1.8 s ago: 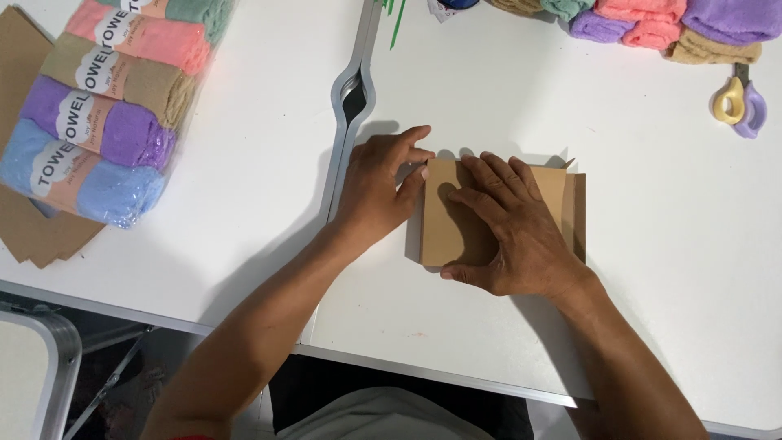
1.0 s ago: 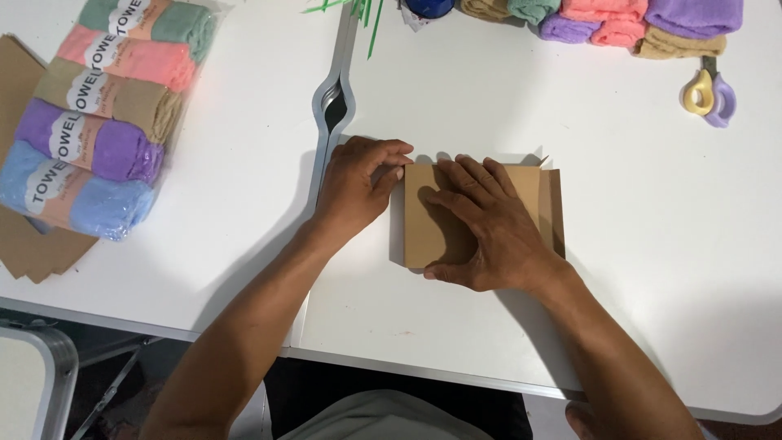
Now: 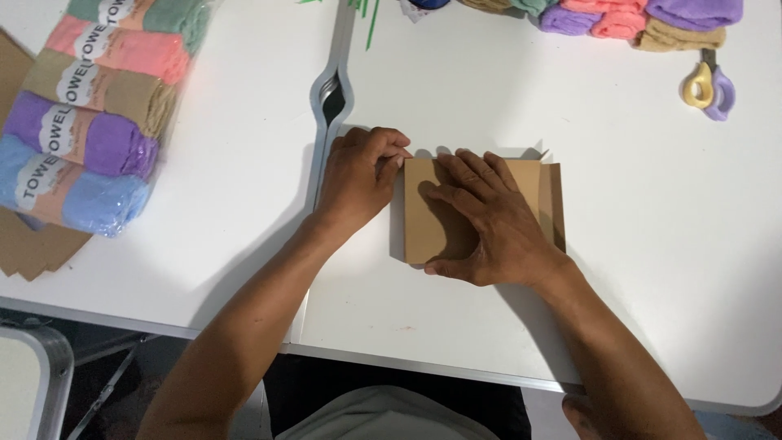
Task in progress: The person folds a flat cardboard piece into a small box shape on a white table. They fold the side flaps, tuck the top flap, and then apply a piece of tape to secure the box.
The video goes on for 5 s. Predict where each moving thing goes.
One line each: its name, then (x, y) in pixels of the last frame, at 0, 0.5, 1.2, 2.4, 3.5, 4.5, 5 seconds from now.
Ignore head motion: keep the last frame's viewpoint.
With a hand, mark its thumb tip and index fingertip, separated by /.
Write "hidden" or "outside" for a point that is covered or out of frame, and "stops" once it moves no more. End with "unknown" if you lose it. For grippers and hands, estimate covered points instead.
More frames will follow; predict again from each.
left hand: (394, 159)/(403, 146) (406, 186)/(411, 174) (414, 264)/(412, 177) (399, 235)/(411, 177) stops
right hand: (426, 273)/(426, 187) (426, 272)/(423, 187) (424, 272)/(425, 185) (413, 258)/(411, 260) (512, 155)/(508, 155) (537, 161)/(548, 159) (539, 166)/(544, 154)

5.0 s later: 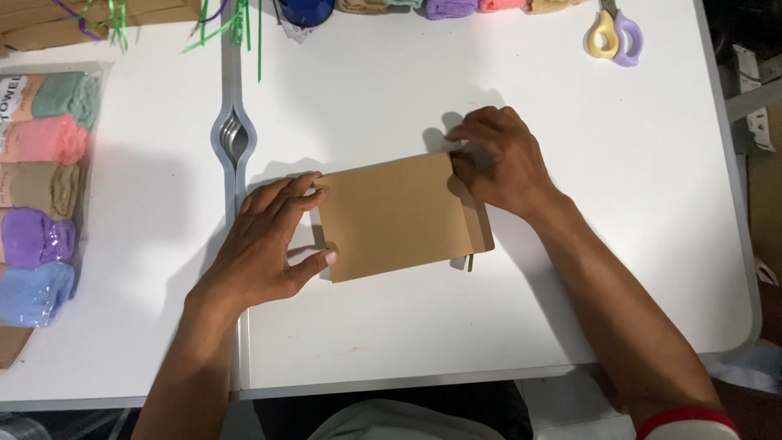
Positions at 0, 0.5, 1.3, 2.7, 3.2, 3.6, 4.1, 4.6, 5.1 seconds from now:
brown cardboard box: (404, 215) (402, 216) (388, 220) (390, 220) (381, 222) (385, 222) (380, 224) (378, 222) (365, 226)
left hand: (327, 256)/(323, 200) (330, 259)/(323, 198) (328, 259)/(321, 198) (337, 261)/(319, 200) (337, 262)/(309, 214) (338, 261)/(319, 210) (327, 260)/(320, 204) (327, 259)/(322, 204) (318, 267)/(312, 215)
right hand: (455, 156)/(455, 143) (447, 165)/(442, 128) (346, 294)/(322, 195) outside outside outside (317, 47)/(337, 24) (275, 65)/(278, 39) (275, 49)/(288, 23)

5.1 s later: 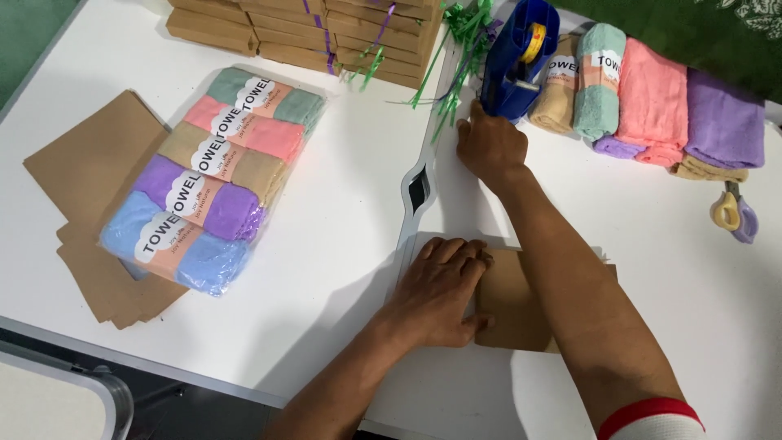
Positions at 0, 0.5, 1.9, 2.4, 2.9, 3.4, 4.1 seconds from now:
piece of clear tape: hidden hidden hidden hidden hidden (525, 83) (576, 168)
left hand: (485, 323)/(482, 274) (487, 318)/(486, 266) (493, 323)/(483, 265) (492, 320)/(488, 257) (492, 321)/(486, 264) (489, 322)/(478, 273) (487, 320)/(484, 264)
right hand: (460, 124)/(472, 108) (458, 134)/(478, 118) (522, 74)/(543, 91) (538, 72)/(543, 80) (523, 84)/(551, 98) (530, 99)/(547, 116) (573, 168)/(580, 157)

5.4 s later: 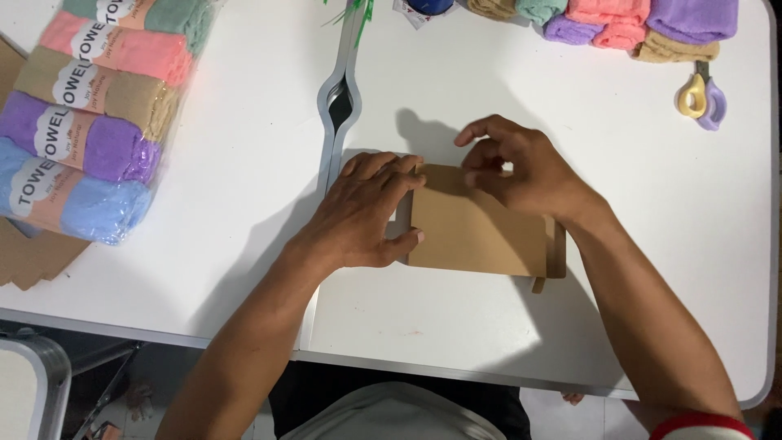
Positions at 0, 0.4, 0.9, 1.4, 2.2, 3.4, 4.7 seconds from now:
piece of clear tape: (464, 170) (438, 166) (432, 165) (428, 166) (435, 168) hidden hidden
right hand: (474, 181)/(459, 149) (452, 166)/(435, 143) (460, 164)/(435, 140) (449, 166)/(437, 141) (451, 170)/(467, 138) (460, 171)/(453, 162) (567, 195)/(562, 156)

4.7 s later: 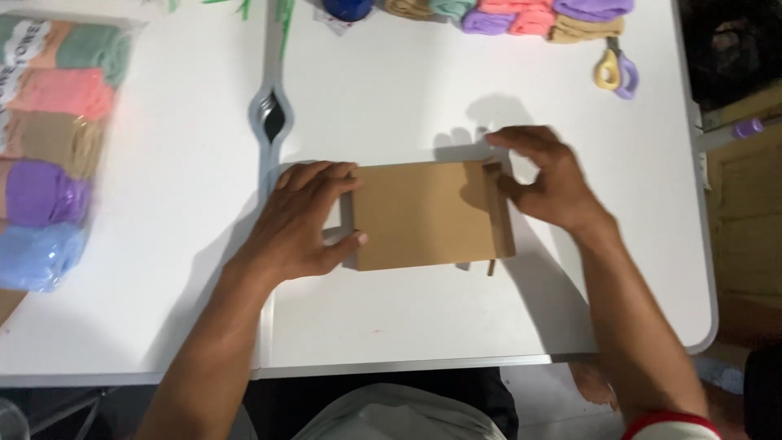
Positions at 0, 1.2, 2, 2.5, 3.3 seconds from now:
brown cardboard box: (433, 214) (427, 208) (423, 197) (433, 208) (429, 212)
left hand: (358, 239)/(358, 183) (363, 197)/(354, 168) (399, 228)/(372, 159) (402, 235)/(393, 165) (404, 241)/(390, 165)
right hand: (501, 177)/(488, 140) (475, 164)/(470, 156) (473, 276)/(482, 222) (496, 250)/(485, 245) (474, 195)/(472, 181)

